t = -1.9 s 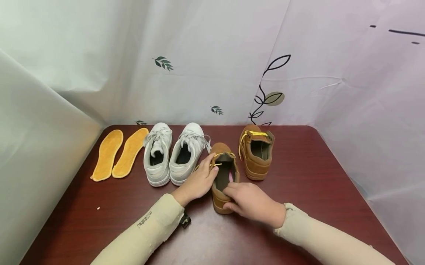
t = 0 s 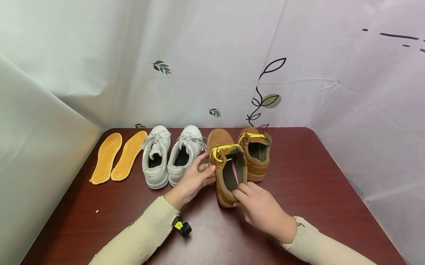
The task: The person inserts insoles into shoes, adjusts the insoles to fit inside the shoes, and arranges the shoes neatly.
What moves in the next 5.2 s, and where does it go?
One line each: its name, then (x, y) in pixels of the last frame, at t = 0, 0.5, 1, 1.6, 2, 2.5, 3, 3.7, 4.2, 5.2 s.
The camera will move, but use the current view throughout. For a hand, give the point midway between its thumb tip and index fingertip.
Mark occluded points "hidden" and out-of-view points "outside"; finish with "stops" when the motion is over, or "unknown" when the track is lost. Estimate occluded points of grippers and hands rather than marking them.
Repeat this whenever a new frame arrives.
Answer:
brown shoe with yellow laces: (228, 166) (236, 152) (247, 142) (268, 128) (291, 120) (308, 126) (292, 145) (283, 152) stops
left hand: (209, 160) (215, 149) (225, 137) (233, 136) (224, 145) (217, 153) (215, 159) (214, 164) (212, 168) (205, 176)
right hand: (233, 203) (242, 187) (251, 174) (274, 160) (294, 149) (308, 149) (295, 165) (287, 169) (285, 167) (266, 168)

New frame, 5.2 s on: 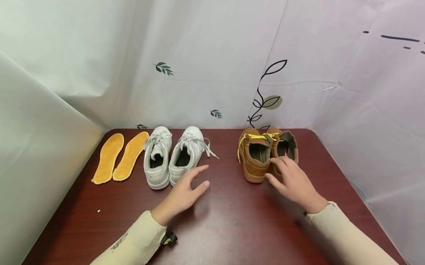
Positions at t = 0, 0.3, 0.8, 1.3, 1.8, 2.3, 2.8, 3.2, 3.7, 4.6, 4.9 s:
white sneaker: (187, 154) (187, 154) (187, 154) (187, 154) (187, 154) (187, 154) (187, 155) (189, 157) (201, 152) (215, 164) (217, 170)
left hand: (206, 176) (203, 177) (197, 177) (191, 178) (181, 171) (173, 169) (171, 169) (173, 169) (182, 161) (201, 162) (204, 168)
right hand: (267, 169) (251, 174) (235, 176) (217, 177) (191, 174) (173, 174) (174, 178) (182, 181) (197, 181) (216, 201) (216, 206)

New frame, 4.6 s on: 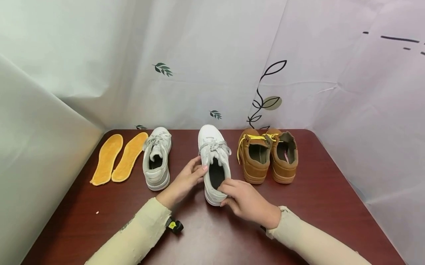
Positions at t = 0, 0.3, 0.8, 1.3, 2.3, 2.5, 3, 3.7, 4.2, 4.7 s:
white sneaker: (214, 165) (216, 172) (217, 175) stops
left hand: (201, 163) (203, 170) (204, 171) (204, 170) (205, 170) (206, 170) (206, 171) (206, 170) (196, 176) (154, 155)
right hand: (215, 202) (215, 208) (214, 208) (215, 200) (214, 161) stops

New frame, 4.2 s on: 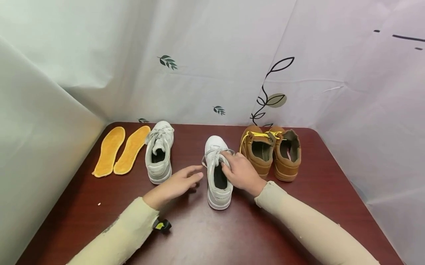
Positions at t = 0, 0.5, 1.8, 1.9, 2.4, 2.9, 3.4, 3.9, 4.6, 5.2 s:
yellow insole: (132, 150) (132, 150) (132, 156) (133, 158) (134, 157) (133, 163) (131, 160) (135, 163) (177, 196) (209, 196)
left hand: (199, 172) (157, 149) (131, 163) (129, 157) (133, 156) (131, 160) (124, 160) (133, 159) (180, 188) (204, 193)

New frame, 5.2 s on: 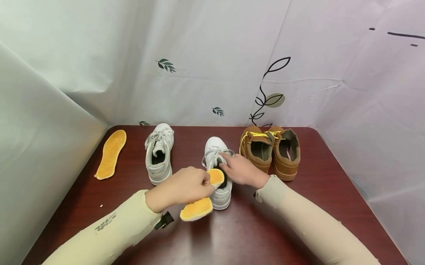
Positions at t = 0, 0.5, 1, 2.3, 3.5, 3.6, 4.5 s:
yellow insole: (205, 194) (214, 186) (222, 184) (223, 183) (224, 189) (224, 192) (222, 188)
left hand: (203, 192) (211, 188) (217, 185) (217, 183) stops

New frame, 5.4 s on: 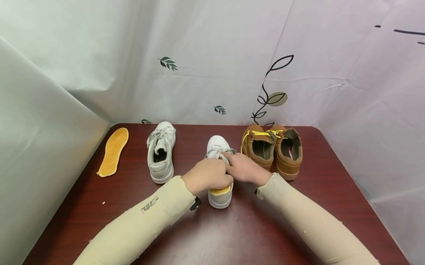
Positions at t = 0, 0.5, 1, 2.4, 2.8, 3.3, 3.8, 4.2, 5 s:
white sneaker: (220, 162) (220, 164) (220, 163) (220, 163) (220, 164) (219, 169) stops
yellow insole: (221, 189) (226, 181) hidden hidden hidden (221, 174) stops
left hand: (223, 181) (229, 184) (218, 183) (220, 182) (220, 182) (217, 190) (212, 170) (201, 168) (204, 168)
right hand: (217, 159) (217, 160) (216, 159) (216, 159) (217, 159) (217, 160) (218, 159) (221, 157) (217, 206)

